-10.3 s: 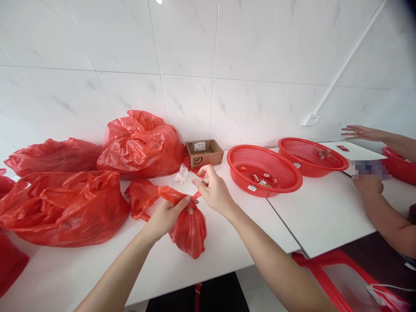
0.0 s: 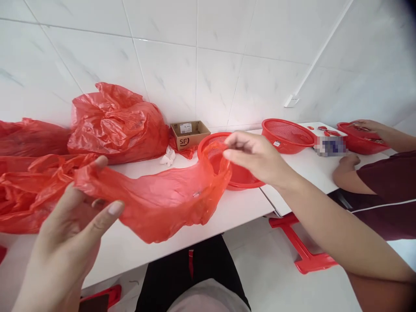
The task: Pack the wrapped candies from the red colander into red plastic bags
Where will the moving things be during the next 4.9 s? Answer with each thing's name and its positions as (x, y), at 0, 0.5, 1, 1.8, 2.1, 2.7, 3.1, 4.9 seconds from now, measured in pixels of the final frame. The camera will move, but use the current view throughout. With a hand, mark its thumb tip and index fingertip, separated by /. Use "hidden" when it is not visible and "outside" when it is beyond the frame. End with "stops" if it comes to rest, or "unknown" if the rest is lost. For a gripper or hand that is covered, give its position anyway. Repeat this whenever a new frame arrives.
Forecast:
small red plastic bag: (166, 201) (169, 220) (167, 209) (178, 191) (172, 203) (174, 207) (174, 202) hidden
left hand: (120, 194)/(98, 157) (180, 178)/(170, 185) (174, 184)/(177, 189) (157, 207)/(160, 208) (145, 176)/(166, 181) (170, 182)/(173, 193) (171, 201)/(168, 193) unknown
right hand: (224, 156)/(226, 159) (158, 172)/(159, 175) (175, 182)/(171, 178) (195, 153)/(197, 161) (179, 152)/(183, 161) (177, 173)/(174, 166) (181, 191)/(174, 180) (210, 201)/(212, 207)

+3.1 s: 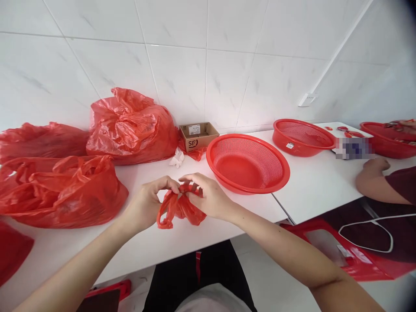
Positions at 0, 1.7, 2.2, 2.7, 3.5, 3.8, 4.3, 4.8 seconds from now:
red plastic colander: (248, 164) (248, 164) (251, 167) (247, 171) (244, 178) (253, 169) stops
red plastic colander: (304, 138) (304, 138) (304, 138) (304, 138) (304, 138) (304, 138) (305, 134) (306, 130)
small red and gold wrapped candy: hidden hidden (238, 191) (238, 191) (250, 167) (255, 158) hidden hidden
right hand: (191, 195)/(184, 184) (220, 206)/(222, 212) (248, 204)/(244, 195) (240, 210)/(233, 199) (242, 199)/(239, 197) (253, 162)/(248, 161) (302, 146)/(310, 140) (307, 144)/(314, 143)

